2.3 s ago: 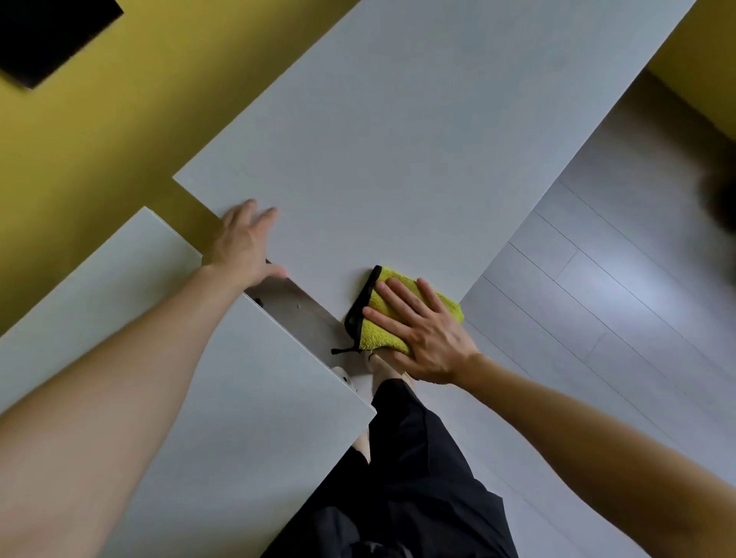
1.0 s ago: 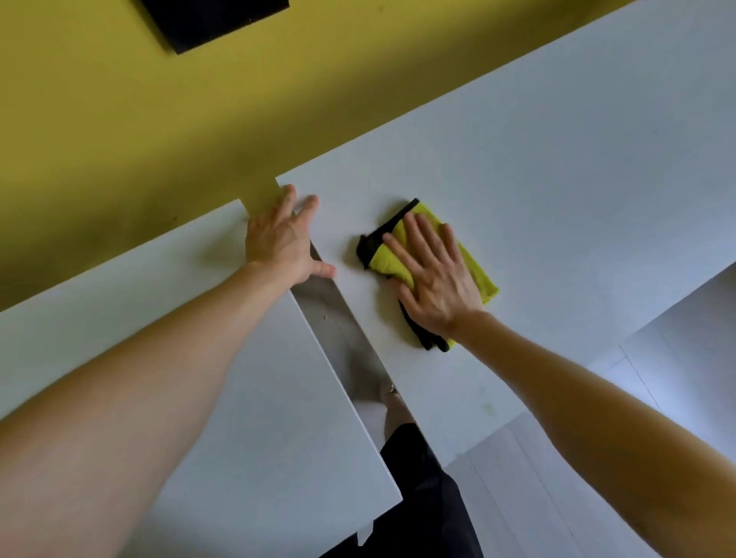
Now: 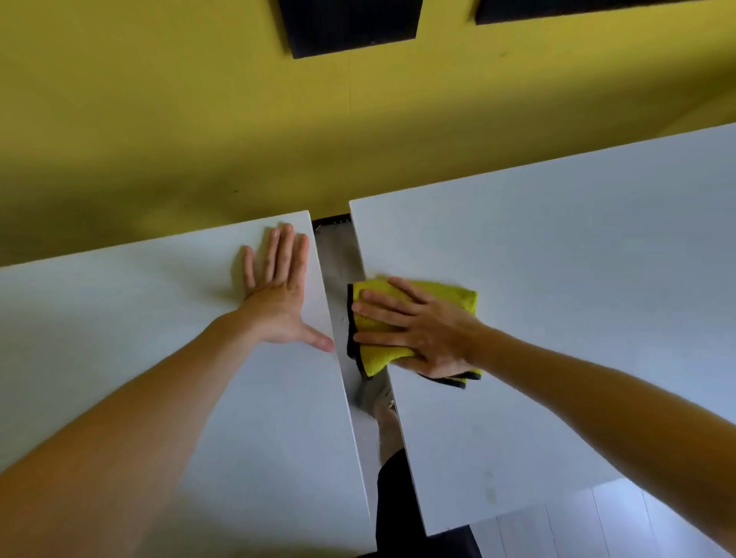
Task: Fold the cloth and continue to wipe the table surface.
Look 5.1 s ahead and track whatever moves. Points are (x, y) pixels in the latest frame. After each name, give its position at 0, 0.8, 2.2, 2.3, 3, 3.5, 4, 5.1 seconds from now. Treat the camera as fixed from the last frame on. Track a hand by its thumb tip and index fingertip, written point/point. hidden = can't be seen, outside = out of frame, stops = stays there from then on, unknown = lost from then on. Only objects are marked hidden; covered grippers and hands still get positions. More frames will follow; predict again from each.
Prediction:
yellow cloth with black trim: (412, 329) (483, 226) (530, 208) (455, 236) (537, 223) (509, 241) (551, 225) (628, 265)
left hand: (342, 349)/(297, 233) (340, 348)/(297, 233) (432, 331)/(401, 219) (436, 331)/(402, 221) (434, 329)/(403, 217) (444, 335)/(418, 224) (477, 340)/(468, 231) (502, 410)/(484, 302)
right hand: (389, 358)/(355, 329) (456, 222)/(465, 174) (490, 199)/(513, 155) (421, 236)/(427, 190) (514, 226)/(524, 175) (489, 241)/(489, 192) (537, 229)/(538, 181) (585, 267)/(611, 223)

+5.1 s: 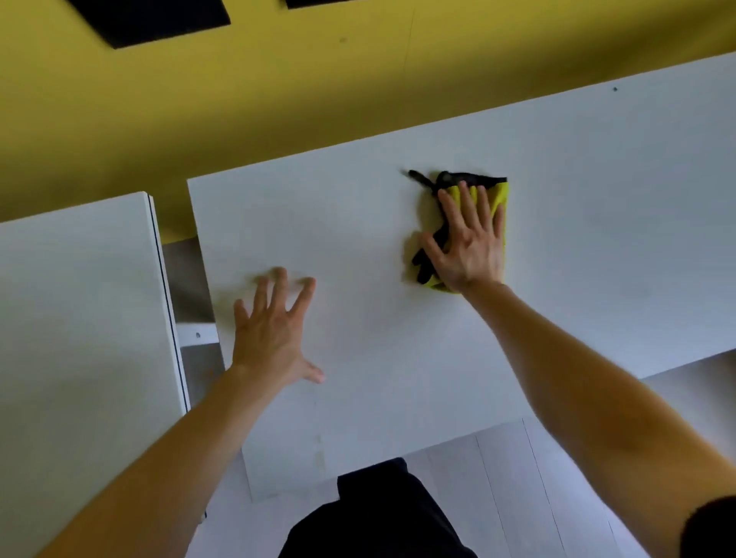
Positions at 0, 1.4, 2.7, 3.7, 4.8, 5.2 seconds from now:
yellow cloth with black trim: (465, 230) (415, 375) (566, 302) (508, 251) (521, 138) (449, 166)
left hand: (333, 378)/(311, 271) (328, 381)/(315, 297) (404, 344)/(405, 242) (412, 331)/(412, 220) (423, 272)/(413, 165) (423, 271)/(411, 164)
right hand: (424, 234)/(446, 190) (377, 389)/(382, 339) (525, 301)/(550, 259) (490, 272)/(486, 219) (495, 154)/(494, 113) (429, 186)/(417, 149)

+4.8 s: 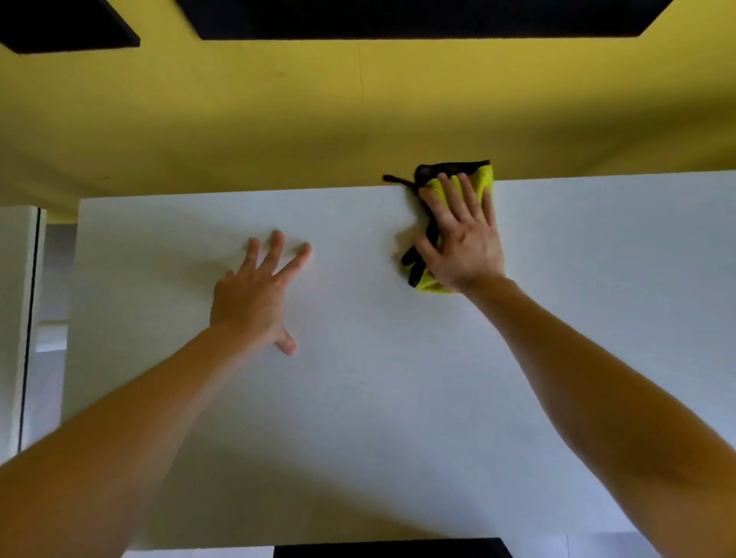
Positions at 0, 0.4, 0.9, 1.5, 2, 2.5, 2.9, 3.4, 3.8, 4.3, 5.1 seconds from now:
yellow cloth with black trim: (453, 224) (362, 241) (363, 266) (386, 289) (423, 315) (452, 334) (540, 305) (569, 329) (605, 387) (577, 470) (539, 467)
left hand: (301, 353)/(312, 236) (302, 351)/(310, 235) (301, 352)/(309, 235) (299, 353)/(306, 238) (387, 325)/(380, 290) (381, 331)/(388, 297) (381, 332)/(388, 298) (388, 334)/(391, 298) (390, 335)/(397, 301) (398, 340)/(405, 306) (492, 356)/(494, 330)
right hand: (420, 236)/(430, 190) (330, 260)/(332, 214) (325, 297)/(323, 243) (359, 322)/(363, 259) (390, 336)/(397, 287) (405, 351)/(431, 301) (492, 304)/(535, 271) (517, 323)/(565, 293) (559, 377)/(602, 341) (537, 460)/(577, 422) (499, 470)/(529, 424)

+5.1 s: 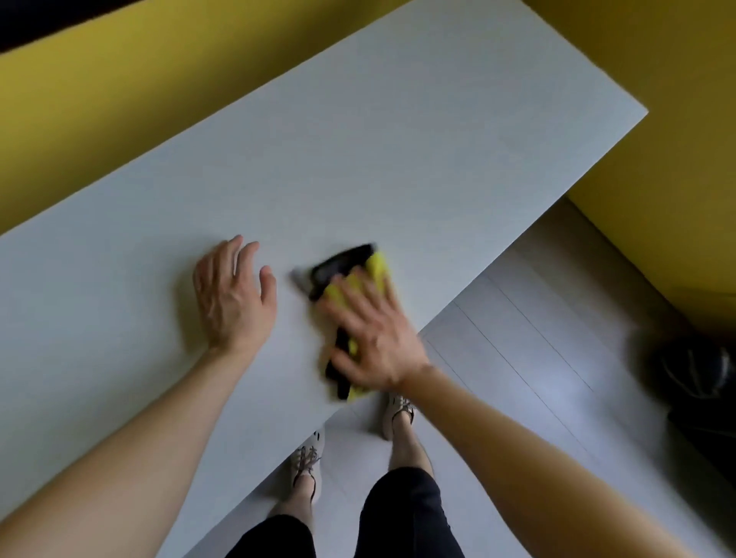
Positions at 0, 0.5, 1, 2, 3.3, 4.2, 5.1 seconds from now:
yellow cloth with black trim: (357, 320) (359, 285) (349, 255) (283, 184) (160, 199) (328, 180) (314, 344)
left hand: (258, 264)/(246, 245) (262, 249)/(247, 228) (259, 249)/(250, 232) (220, 183)/(209, 158) (175, 312)/(85, 253) (152, 355)/(102, 308) (299, 429)/(215, 350)
right hand: (331, 347)/(327, 294) (336, 313)/(326, 263) (332, 287)/(317, 239) (289, 207)/(253, 178) (136, 229)/(121, 190) (311, 200)/(304, 154) (298, 378)/(285, 324)

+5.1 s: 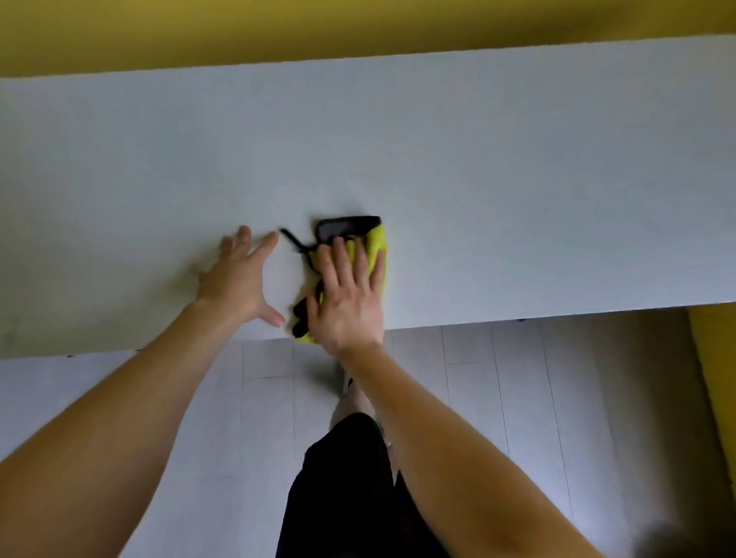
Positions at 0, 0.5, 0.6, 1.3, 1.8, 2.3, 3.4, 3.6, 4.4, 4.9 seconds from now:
yellow cloth with black trim: (344, 277) (480, 268) (385, 282) (719, 258) (552, 272) (485, 231) (474, 163) (552, 111) (570, 90) (572, 84)
left hand: (290, 332)/(274, 233) (287, 329)/(272, 231) (286, 329)/(273, 233) (488, 303)/(484, 206) (473, 215)/(471, 183) (438, 128)/(440, 106) (443, 97)/(449, 73) (444, 96)/(448, 72) (446, 100)/(449, 72) (450, 103)/(447, 75)
right hand: (315, 293)/(333, 247) (445, 279)/(477, 243) (359, 295)/(371, 250) (681, 257)/(702, 222) (520, 276)/(521, 234) (443, 225)/(471, 186) (460, 177)/(465, 137) (525, 105)/(557, 81) (541, 87)/(573, 61) (544, 88)/(564, 55)

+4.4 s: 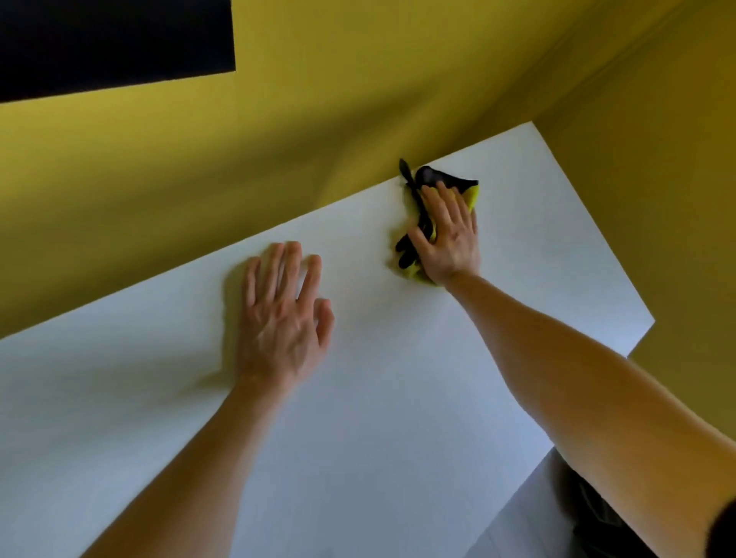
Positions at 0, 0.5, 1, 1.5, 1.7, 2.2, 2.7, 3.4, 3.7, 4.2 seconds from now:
yellow cloth with black trim: (438, 223) (436, 214) (496, 211) (468, 229) (496, 224) (521, 308) (565, 366) (556, 367) (572, 349) (599, 354)
left hand: (322, 292)/(309, 249) (328, 292)/(307, 251) (431, 321)/(378, 233) (433, 326)/(393, 225) (433, 327)/(394, 225) (434, 328)/(394, 228) (453, 320)/(459, 290) (461, 310)/(470, 274) (459, 310)/(468, 273) (460, 308)/(471, 283)
right hand: (410, 226)/(427, 186) (413, 224)/(416, 180) (474, 202)/(489, 182) (451, 235)/(449, 195) (471, 227)/(487, 191) (490, 310)/(516, 279) (542, 354)/(569, 338) (528, 351)/(559, 335) (552, 338)/(570, 312) (576, 340)/(601, 327)

